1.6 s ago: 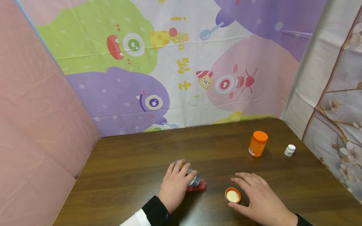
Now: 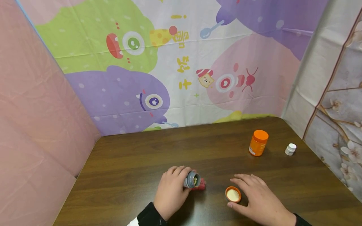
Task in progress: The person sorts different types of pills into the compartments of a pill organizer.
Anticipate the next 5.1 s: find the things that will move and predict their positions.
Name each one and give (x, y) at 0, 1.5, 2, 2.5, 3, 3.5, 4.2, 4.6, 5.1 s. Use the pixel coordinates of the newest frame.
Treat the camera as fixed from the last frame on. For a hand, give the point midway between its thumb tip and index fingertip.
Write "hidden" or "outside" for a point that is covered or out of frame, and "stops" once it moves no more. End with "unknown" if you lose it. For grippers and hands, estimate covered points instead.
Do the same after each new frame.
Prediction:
gray pill bottle with white and yellow label: (189, 179) (205, 217) (206, 217) (206, 218) (204, 221) (204, 222) stops
gray bottle cap with orange inside: (233, 195) (232, 195) (228, 195) (212, 197) (206, 212) (206, 213) stops
left hand: (190, 176) (204, 212) (204, 212) (205, 213) (205, 212) (205, 211) (205, 208) (203, 211) (205, 208)
right hand: (225, 188) (223, 190) (218, 190) (210, 195) (208, 214) (201, 212) (198, 206) (194, 204) (199, 207)

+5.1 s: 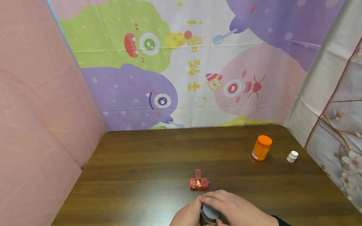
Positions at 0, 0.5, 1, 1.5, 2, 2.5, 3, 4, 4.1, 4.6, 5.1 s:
gray pill bottle with white and yellow label: (208, 220) (205, 220) (205, 219) (208, 220) (206, 220) (206, 219) (211, 216) (278, 159) (277, 158) (278, 155) (280, 154)
gray bottle cap with orange inside: (211, 211) (211, 209) (212, 209) (211, 211) (210, 210) (211, 210) (215, 207) (282, 149) (282, 147) stops
left hand: (210, 205) (210, 207) (208, 208) (210, 205) (209, 205) (209, 208) (207, 205) (184, 202) (183, 202) (184, 200) (186, 183)
right hand: (205, 203) (200, 200) (201, 203) (204, 202) (201, 204) (203, 203) (206, 201) (271, 146) (271, 144) (277, 139) (220, 170)

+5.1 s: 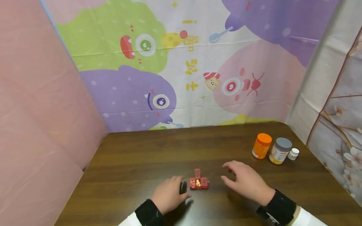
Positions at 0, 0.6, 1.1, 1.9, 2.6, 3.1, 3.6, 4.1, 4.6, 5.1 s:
left hand: (186, 183) (193, 183) stops
right hand: (219, 169) (196, 175) (196, 177) (195, 182) (200, 181) (201, 181) (200, 176) (200, 170) (202, 168) (259, 147)

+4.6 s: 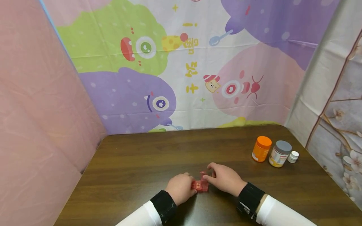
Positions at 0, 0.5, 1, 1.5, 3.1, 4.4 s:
small white pill bottle: (293, 158) (293, 158) (293, 158) (291, 158) (201, 217) (199, 215)
small white bottle cap: (295, 154) (295, 154) (295, 154) (294, 154) (200, 212) (200, 210)
left hand: (192, 185) (192, 185) (188, 180) (174, 189) (199, 211) (197, 212)
right hand: (202, 170) (259, 149) (297, 147) (287, 152) (195, 209) (192, 206)

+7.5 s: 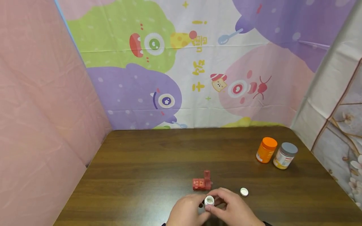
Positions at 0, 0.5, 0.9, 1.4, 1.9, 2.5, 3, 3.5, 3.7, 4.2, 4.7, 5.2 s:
small white pill bottle: (209, 202) (217, 187) (220, 182) (214, 180) (213, 180) (212, 180) (212, 181) (212, 180) (212, 180) (215, 179) (220, 188) (214, 210)
left hand: (209, 200) (202, 193) (190, 190) (187, 190) (186, 191) (186, 192) (186, 192) (187, 193) (186, 193) (187, 195) (194, 197) (199, 199)
right hand: (203, 198) (209, 184) (213, 180) (209, 178) (208, 179) (207, 178) (207, 179) (207, 179) (207, 179) (208, 176) (213, 186) (208, 206)

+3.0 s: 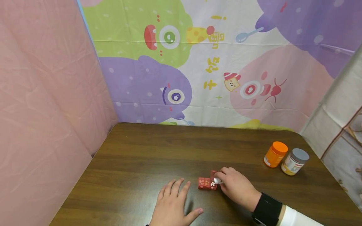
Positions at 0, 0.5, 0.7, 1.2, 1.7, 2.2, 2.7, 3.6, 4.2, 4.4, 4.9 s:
small white pill bottle: (219, 181) (219, 180) (219, 180) (222, 179) (228, 190) (221, 211) (215, 211) (210, 213) (210, 213) (211, 213) (212, 214)
small white bottle cap: (251, 195) (251, 195) (251, 195) (251, 195) (251, 195) (251, 195) (251, 195) (251, 195) (251, 196) (251, 196) (228, 203)
left hand: (193, 191) (194, 192) (194, 192) (194, 194) (201, 196) (206, 199) (211, 207) (209, 211) (208, 211) (209, 212) (211, 213)
right hand: (214, 179) (214, 179) (214, 179) (215, 176) (221, 187) (215, 207) (208, 205) (235, 191) (244, 194) (244, 195) (222, 200)

